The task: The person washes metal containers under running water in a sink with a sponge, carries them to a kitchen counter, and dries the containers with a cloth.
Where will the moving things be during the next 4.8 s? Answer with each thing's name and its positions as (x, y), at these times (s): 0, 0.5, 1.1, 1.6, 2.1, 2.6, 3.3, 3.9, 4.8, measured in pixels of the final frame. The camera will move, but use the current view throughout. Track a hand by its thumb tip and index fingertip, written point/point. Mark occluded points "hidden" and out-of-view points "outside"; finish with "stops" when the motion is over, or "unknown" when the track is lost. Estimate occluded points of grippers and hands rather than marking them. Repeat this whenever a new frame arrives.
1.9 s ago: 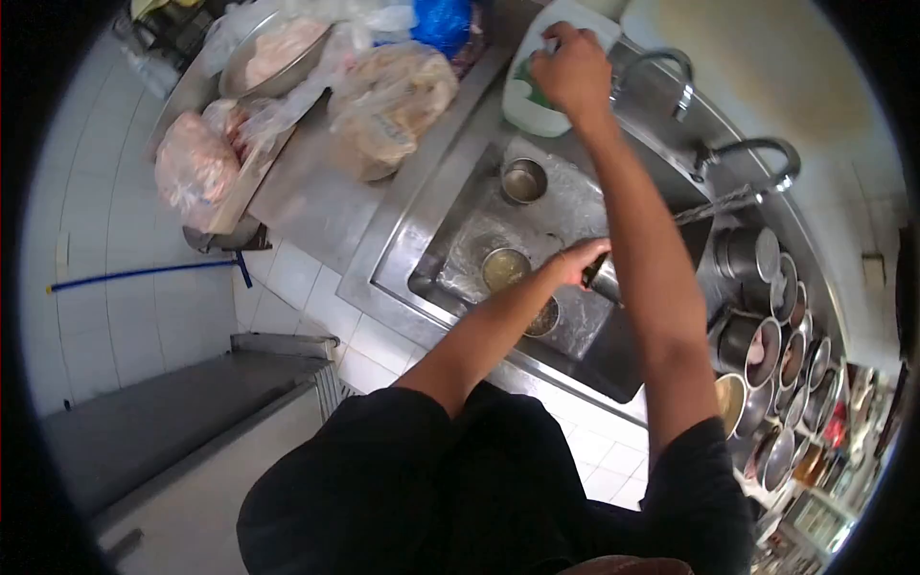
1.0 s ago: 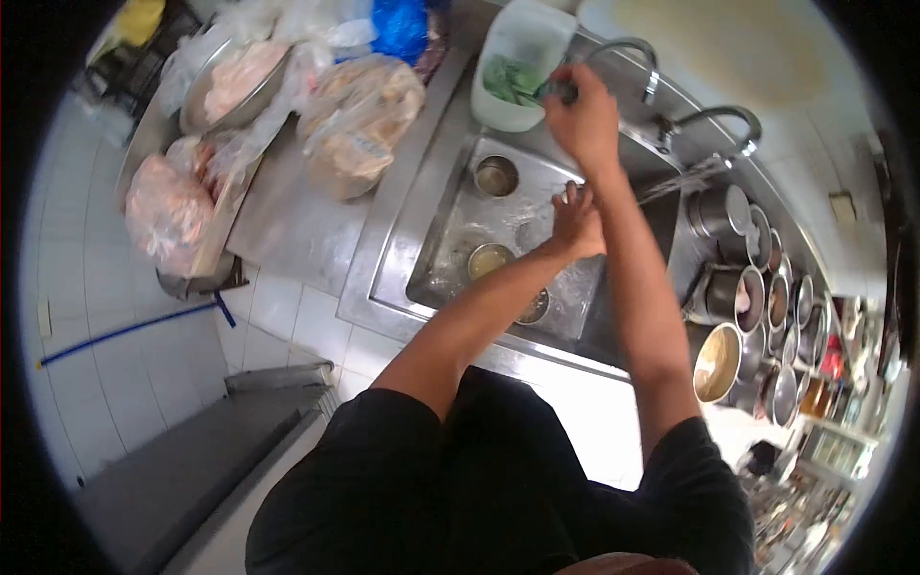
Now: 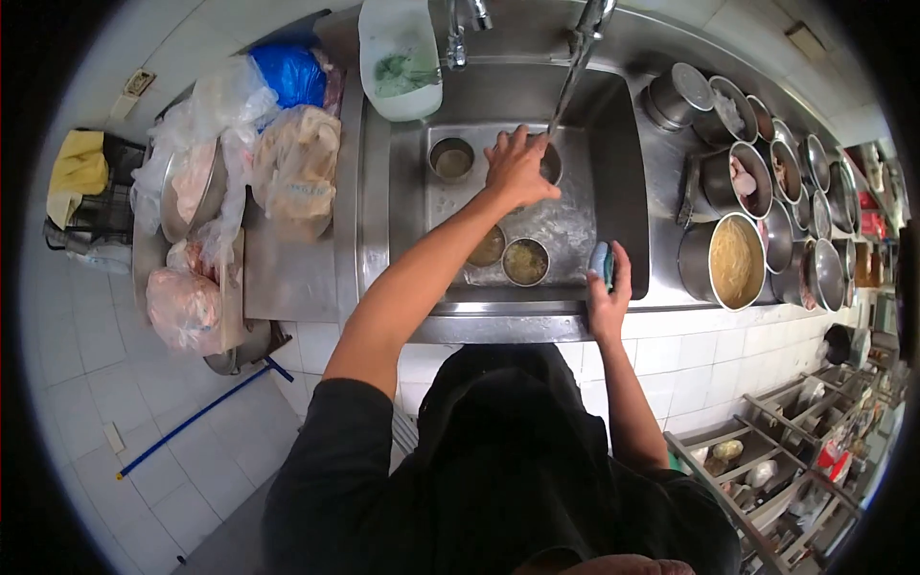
blue and green sponge: (602, 264) (587, 270) (591, 271) (588, 249) (534, 139) (552, 136) (548, 144) (511, 159) (519, 144)
steel cylindrical container: (538, 164) (543, 161) (416, 56) (426, 122) (523, 177) (522, 143) (497, 164) (516, 165) (515, 171)
left hand: (551, 195)/(544, 135) (553, 193)/(551, 132) (381, 16)/(416, 21) (377, 112)/(412, 94) (511, 152)/(511, 135) (545, 153)/(509, 114) (456, 154)/(489, 149) (477, 140)/(501, 147) (491, 139)/(515, 153)
right hand: (593, 272)/(614, 244) (578, 279)/(594, 250) (580, 278)/(599, 251) (574, 261)/(594, 226) (532, 127)/(519, 138) (548, 130)/(563, 114) (522, 141)/(546, 134) (497, 187)/(497, 170) (525, 200)/(513, 181)

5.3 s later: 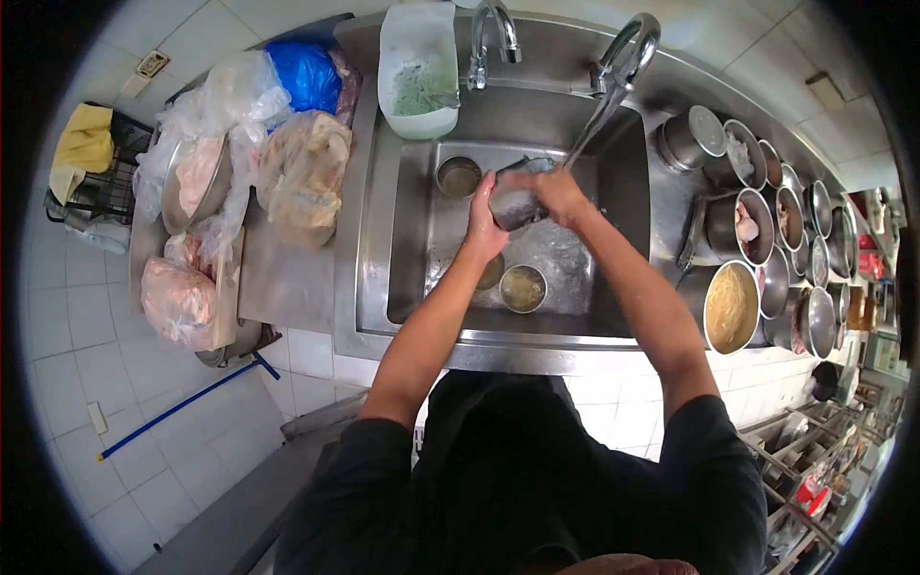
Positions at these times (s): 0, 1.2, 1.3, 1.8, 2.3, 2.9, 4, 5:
blue and green sponge: (538, 167) (525, 193) (521, 198) (622, 308) (625, 323) stops
steel cylindrical container: (519, 197) (532, 232) (537, 238) (551, 189) (517, 191) (562, 235) (712, 139) (700, 155)
left hand: (488, 172)/(512, 171) (521, 202)/(530, 182) (517, 240)/(519, 228) (560, 196)/(559, 184) (544, 192)/(545, 186) (550, 200)/(572, 220) (725, 132)/(696, 133) (496, 305)/(508, 300)
right hand: (510, 199)/(512, 192) (529, 241)/(523, 200) (533, 237)/(525, 197) (613, 309)/(624, 289) (619, 321)/(633, 306) (619, 325)/(635, 310) (624, 329)/(642, 311) (622, 335)/(640, 311)

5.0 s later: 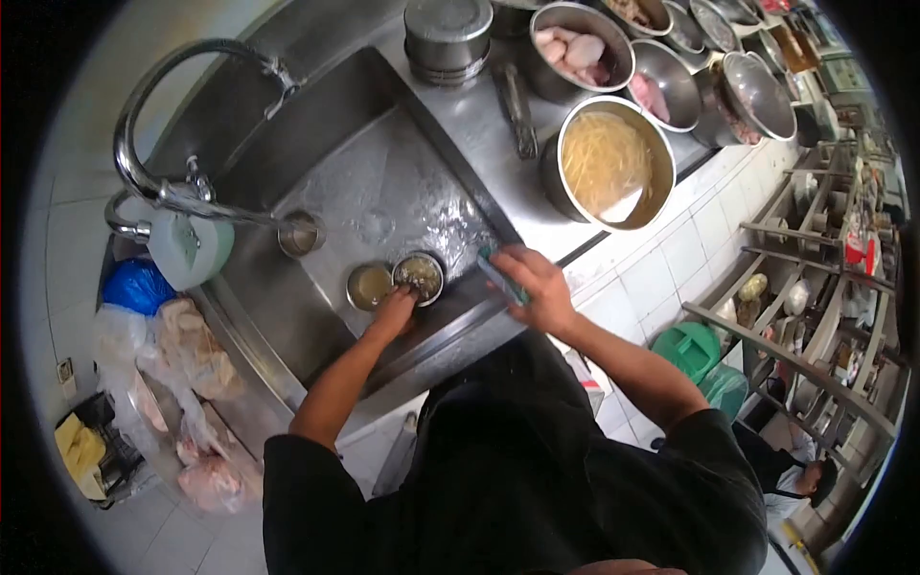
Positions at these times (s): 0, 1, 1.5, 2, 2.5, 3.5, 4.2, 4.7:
blue and green sponge: (502, 276) (349, 210) (347, 215) (344, 221) (195, 244) (312, 210) (305, 270) (304, 245)
steel cylindrical container: (418, 277) (383, 197) (348, 233) (325, 210) (349, 267) (326, 251) (307, 231) (307, 224)
left hand: (406, 311)/(413, 299) (349, 199)/(362, 195) (308, 253)/(329, 238) (351, 224)/(351, 222) (358, 276)/(358, 279) (288, 253)/(282, 217) (257, 243)/(287, 213) (255, 258)/(289, 225)
right hand: (503, 287)/(497, 256) (334, 217)/(349, 185) (358, 184)/(348, 207) (338, 234)/(337, 213) (178, 255)/(170, 227) (304, 245)/(314, 229) (316, 277)/(300, 259) (339, 266)/(299, 247)

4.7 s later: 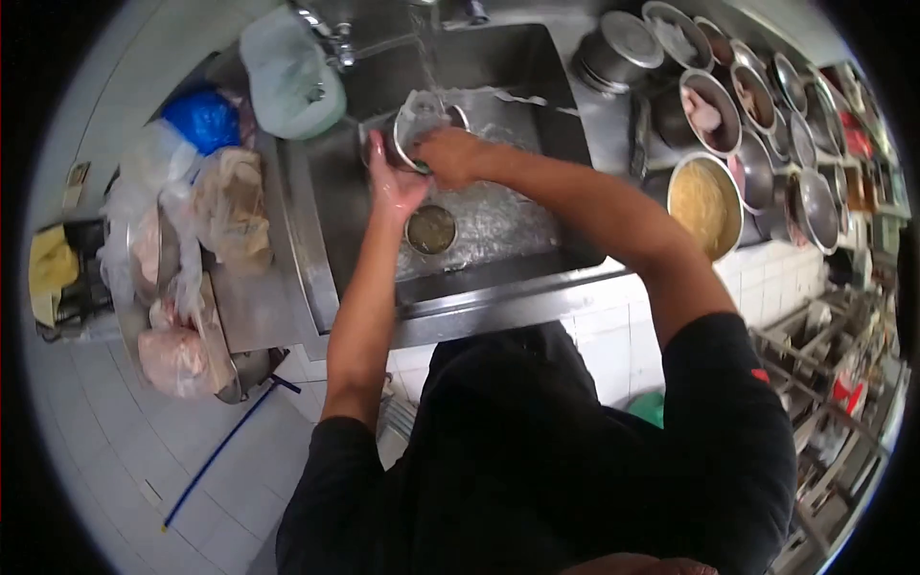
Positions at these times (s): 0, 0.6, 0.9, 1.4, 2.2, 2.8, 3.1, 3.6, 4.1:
blue and green sponge: (415, 152) (423, 129) (432, 119) (431, 174) (447, 147) (459, 128) (417, 105) (446, 113) (470, 121)
steel cylindrical container: (430, 135) (420, 136) (418, 142) (437, 151) (435, 156) (443, 162) (440, 172) (445, 162) (429, 157)
left hand: (367, 138)/(410, 128) (379, 142)/(418, 127) (393, 143)/(425, 135) (381, 147)/(433, 137) (396, 142)/(437, 138) (413, 147)/(409, 132) (433, 168)/(423, 163) (404, 155)/(422, 156) (449, 159)/(448, 156)
right hand: (440, 186)/(407, 152) (415, 176)/(419, 147) (418, 168)/(424, 165) (432, 190)/(431, 164) (445, 187)/(446, 155) (464, 174)/(461, 146) (402, 145)/(411, 119) (488, 114)/(468, 121) (455, 135)/(472, 102)

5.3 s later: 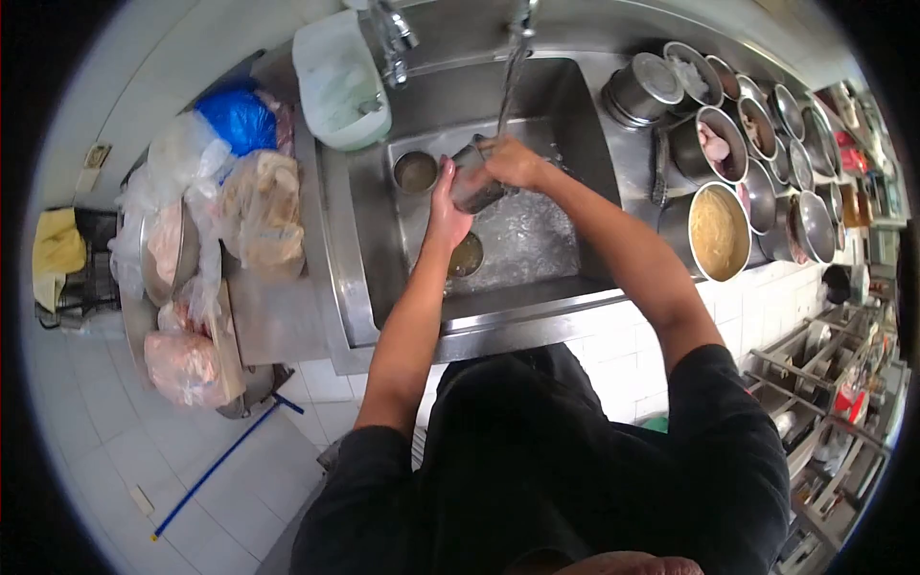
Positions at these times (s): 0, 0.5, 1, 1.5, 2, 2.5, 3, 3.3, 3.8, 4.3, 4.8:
blue and green sponge: (484, 149) (542, 178) (606, 273) (601, 268) (602, 269) (601, 271) (600, 271) (601, 271) (492, 216) (347, 81) (357, 113)
steel cylindrical container: (476, 177) (502, 171) (487, 205) (491, 227) (676, 54) (667, 68) (658, 81) stops
steel cylindrical container: (463, 254) (463, 254) (463, 254) (463, 254) (463, 254) (463, 254) (455, 253) (469, 230) (505, 180) (488, 232) (493, 209)
left hand: (441, 161)/(470, 158) (497, 147)/(492, 143) (461, 184)/(481, 187) (515, 236)/(508, 206) (700, 83)/(692, 29) (673, 103)/(659, 49) (455, 283)/(452, 274) (476, 237)/(474, 237) (513, 182)/(512, 175) (481, 235)/(480, 237) (485, 209)/(483, 211)
right hand: (473, 183)/(473, 172) (535, 187)/(541, 164) (601, 276)/(609, 253) (598, 279)/(606, 254) (599, 288)/(607, 254) (600, 283)/(607, 253) (598, 278)/(607, 252) (599, 276)/(608, 250) (494, 225)/(482, 187) (344, 97)/(351, 85) (352, 132)/(347, 85)

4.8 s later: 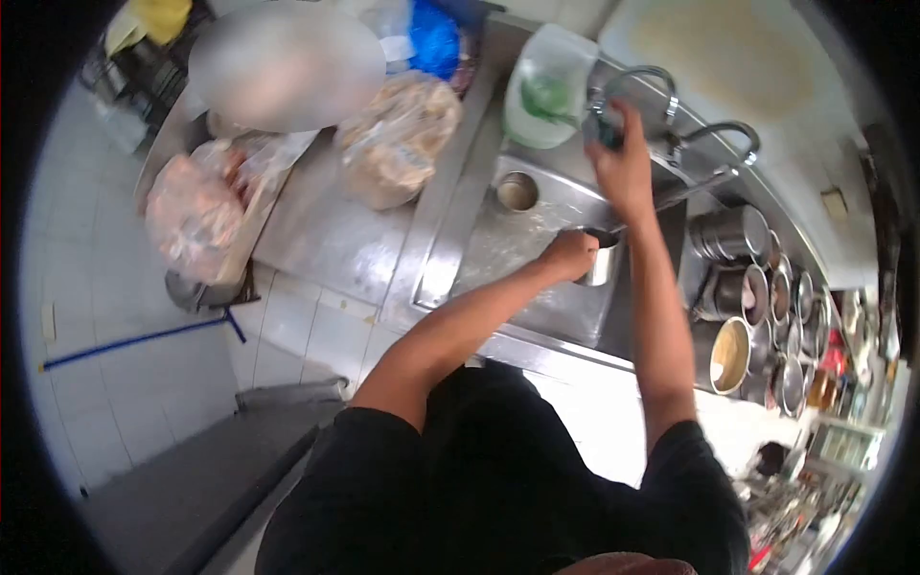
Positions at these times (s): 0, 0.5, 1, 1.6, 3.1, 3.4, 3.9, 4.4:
blue and green sponge: (605, 129) (602, 207) (596, 253) (630, 229) hidden hidden hidden hidden
steel cylindrical container: (594, 257) (595, 240) (596, 224) (597, 238) (608, 222) stops
left hand: (593, 254)/(588, 255) (626, 235)/(619, 241) (580, 218)/(584, 222) (612, 225)/(606, 224) (596, 195)/(607, 212) (593, 198)/(603, 218) (584, 199)/(591, 213) (588, 200)/(604, 208)
right hand: (594, 138)/(611, 106) (638, 239)/(651, 231) (619, 236)/(595, 223) (621, 236)/(618, 219) (608, 250)/(603, 228) (592, 261)/(591, 240) (604, 235)/(599, 216) (599, 233)/(591, 219)

